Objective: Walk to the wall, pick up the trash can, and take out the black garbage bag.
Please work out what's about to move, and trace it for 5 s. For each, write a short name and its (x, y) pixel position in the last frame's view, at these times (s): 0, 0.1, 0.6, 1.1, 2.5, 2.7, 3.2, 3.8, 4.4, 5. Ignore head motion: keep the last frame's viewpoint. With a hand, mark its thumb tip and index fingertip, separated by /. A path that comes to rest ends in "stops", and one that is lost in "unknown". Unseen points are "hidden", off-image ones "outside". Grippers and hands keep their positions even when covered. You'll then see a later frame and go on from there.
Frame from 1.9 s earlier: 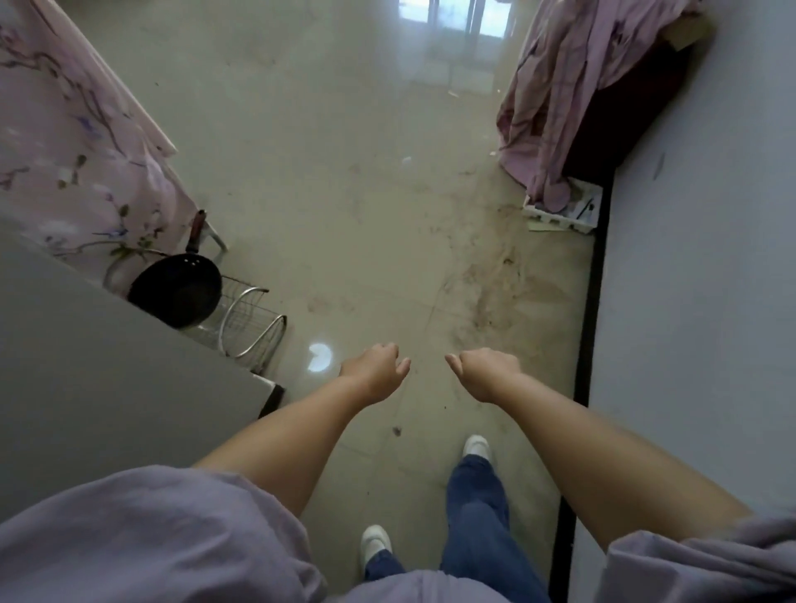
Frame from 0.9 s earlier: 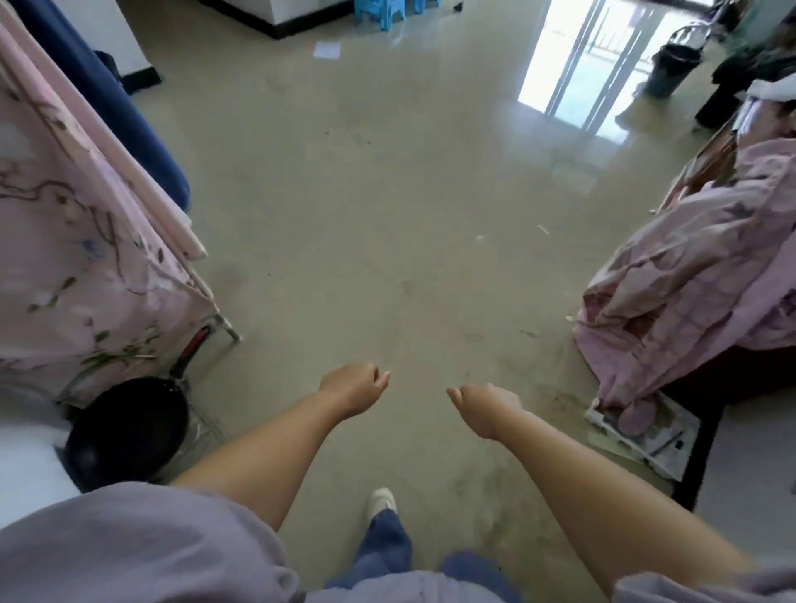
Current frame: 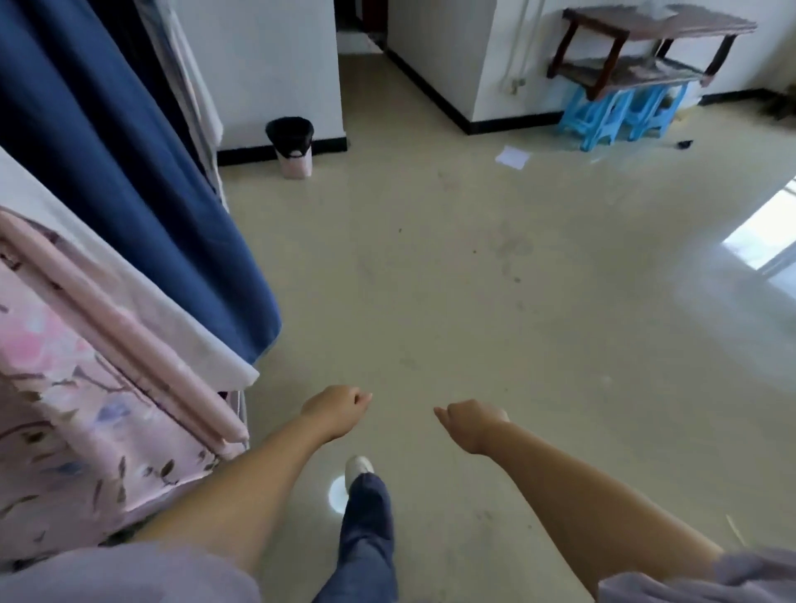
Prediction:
left hand: (368, 393)/(355, 415) (364, 349)/(353, 368) (354, 201)/(345, 216) (348, 128)/(344, 138) (276, 67)/(272, 67) (274, 82)/(270, 82) (277, 132)/(267, 134) (272, 131)/(277, 141) (274, 127)/(276, 130) (292, 124)/(294, 120)
right hand: (446, 411)/(444, 413) (430, 358)/(436, 367) (402, 202)/(406, 216) (384, 121)/(394, 136) (310, 64)/(318, 76) (306, 78)/(313, 89) (311, 125)/(314, 130) (309, 125)/(307, 131) (310, 122)/(309, 122) (291, 121)/(290, 120)

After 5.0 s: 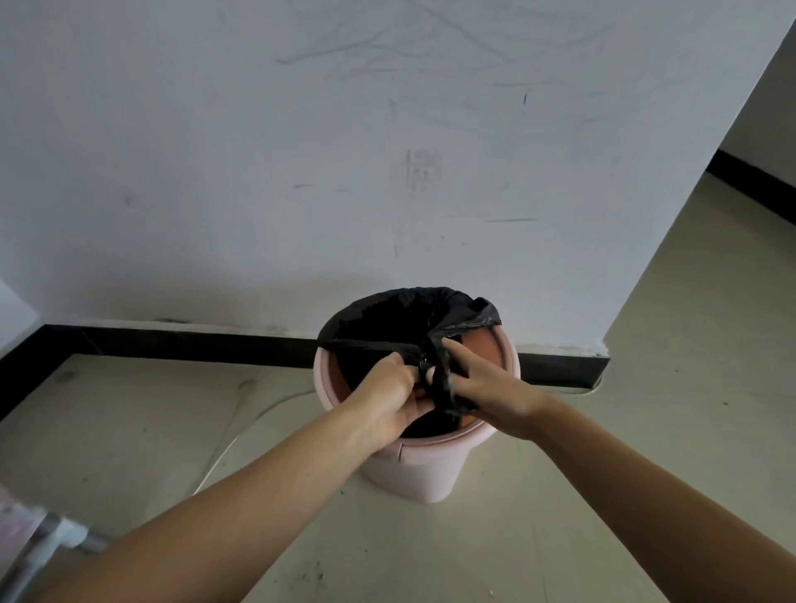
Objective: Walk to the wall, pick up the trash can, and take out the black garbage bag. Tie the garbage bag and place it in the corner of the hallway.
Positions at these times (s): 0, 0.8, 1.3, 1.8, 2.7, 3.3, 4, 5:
pink plastic trash can: (417, 429) (417, 429) (417, 429) (417, 429) (429, 417) (383, 377) (379, 370) (411, 392)
black garbage bag: (413, 348) (431, 357) (429, 361) (436, 374) (439, 372) (478, 254) (521, 478) (543, 510)
left hand: (424, 379)/(440, 357) (369, 324)/(382, 309) (429, 394)/(468, 383) (376, 322)/(399, 312) (356, 371)/(339, 340) (312, 368)/(307, 352) (312, 365)/(297, 352) (516, 440)/(512, 441)
right hand: (417, 388)/(416, 364) (517, 344)/(498, 337) (460, 361)/(441, 348) (481, 362)/(459, 360) (474, 348)/(450, 340) (559, 247)/(562, 209) (532, 410)/(518, 409) (620, 474)/(583, 416)

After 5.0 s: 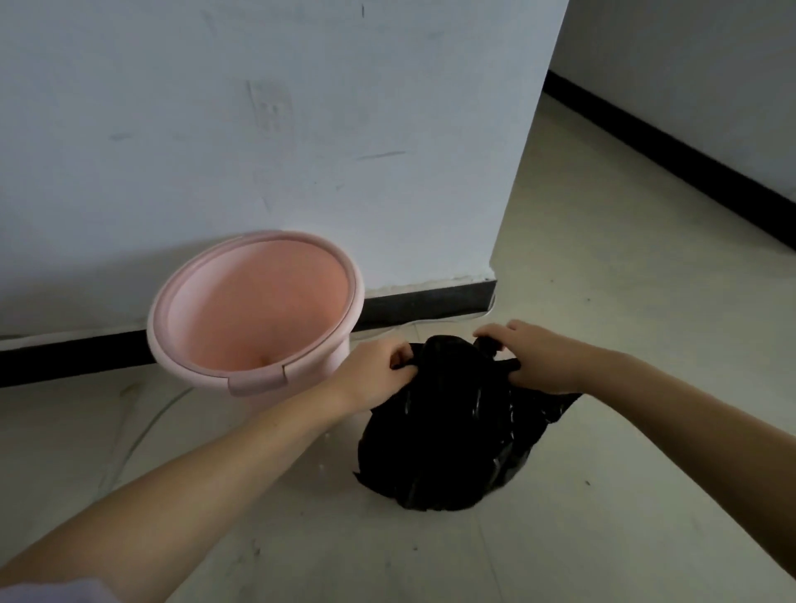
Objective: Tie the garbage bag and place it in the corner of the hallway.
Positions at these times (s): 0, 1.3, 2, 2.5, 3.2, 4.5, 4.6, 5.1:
black garbage bag: (448, 423) (438, 428) (436, 438) (446, 392) (447, 416) (441, 442) (441, 434) (429, 407)
left hand: (414, 367)/(411, 369) (383, 416)/(330, 422) (356, 420)/(362, 416) (342, 250)/(369, 242) (427, 314)/(462, 276) (438, 298)/(473, 347) (448, 305)/(470, 338) (394, 298)/(399, 295)
right hand: (503, 373)/(470, 332) (517, 313)/(505, 329) (478, 313)/(492, 322) (537, 201)/(530, 213) (445, 313)/(418, 329) (470, 320)/(467, 301) (458, 331)/(455, 319) (478, 289)/(465, 302)

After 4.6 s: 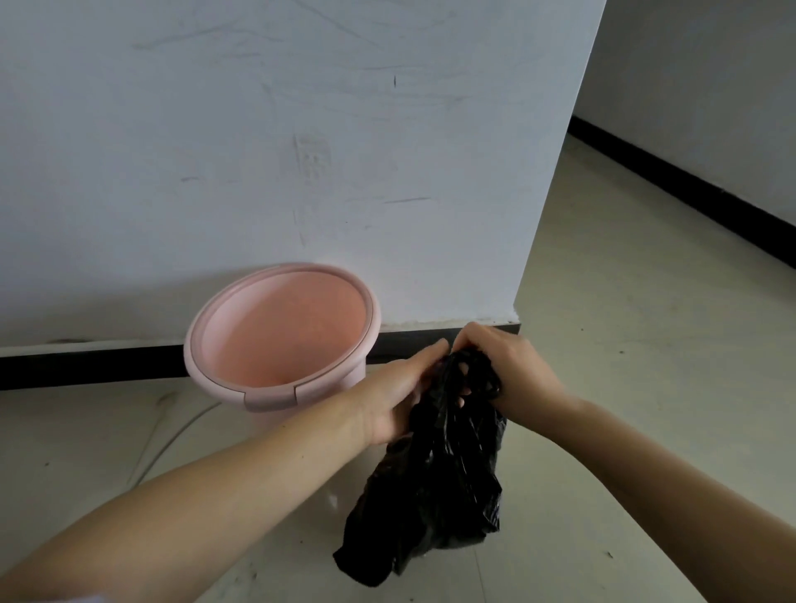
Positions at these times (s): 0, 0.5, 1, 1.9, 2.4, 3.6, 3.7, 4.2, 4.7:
black garbage bag: (433, 470) (426, 442) (449, 466) (419, 510) (427, 509) (446, 449) (458, 406) hidden hidden
left hand: (451, 342)/(470, 377) (401, 332)/(404, 329) (424, 338)/(382, 372) (289, 444)/(258, 450) (442, 402)/(448, 390) (457, 379)/(442, 402) (463, 333)/(445, 350) unknown
right hand: (458, 368)/(456, 357) (484, 329)/(470, 341) (515, 316)/(556, 339) (571, 427)/(592, 429) (444, 430)/(423, 421) (487, 385)/(497, 403) (501, 336)/(514, 355) unknown

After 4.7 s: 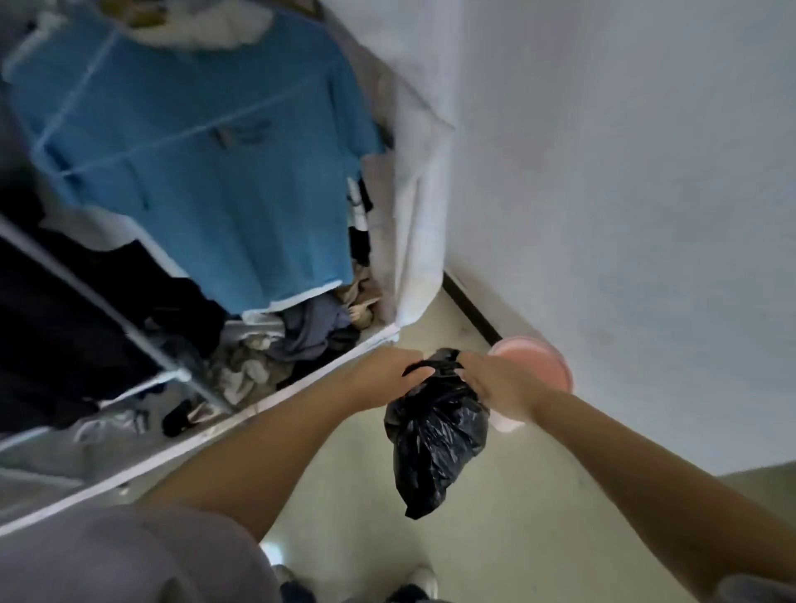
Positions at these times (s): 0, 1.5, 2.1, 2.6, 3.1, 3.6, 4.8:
black garbage bag: (435, 433) outside outside outside outside outside outside

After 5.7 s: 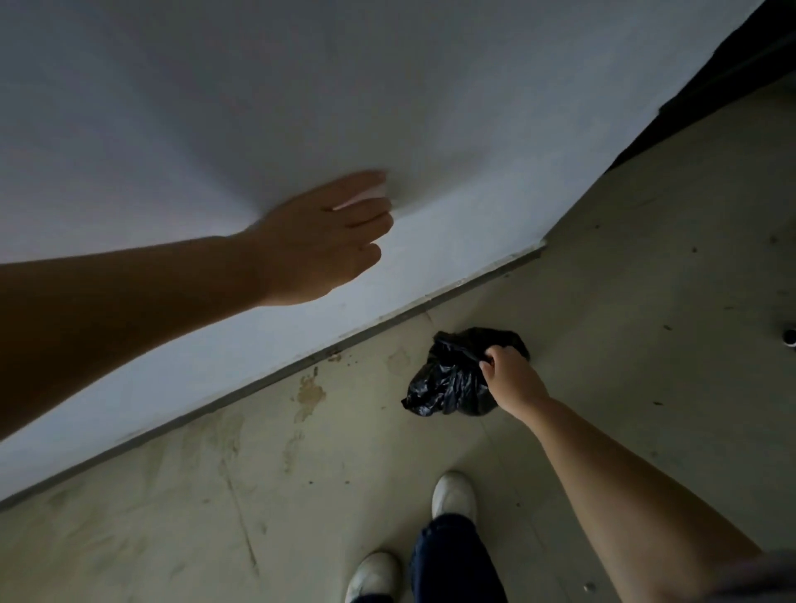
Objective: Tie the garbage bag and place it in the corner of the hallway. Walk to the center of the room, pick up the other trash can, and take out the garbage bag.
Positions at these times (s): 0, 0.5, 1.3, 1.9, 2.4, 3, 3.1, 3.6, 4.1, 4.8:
left hand: (346, 244)/(336, 243) (319, 330)/(349, 292) unknown
right hand: (483, 358)/(488, 360) (430, 349)/(425, 314) unknown

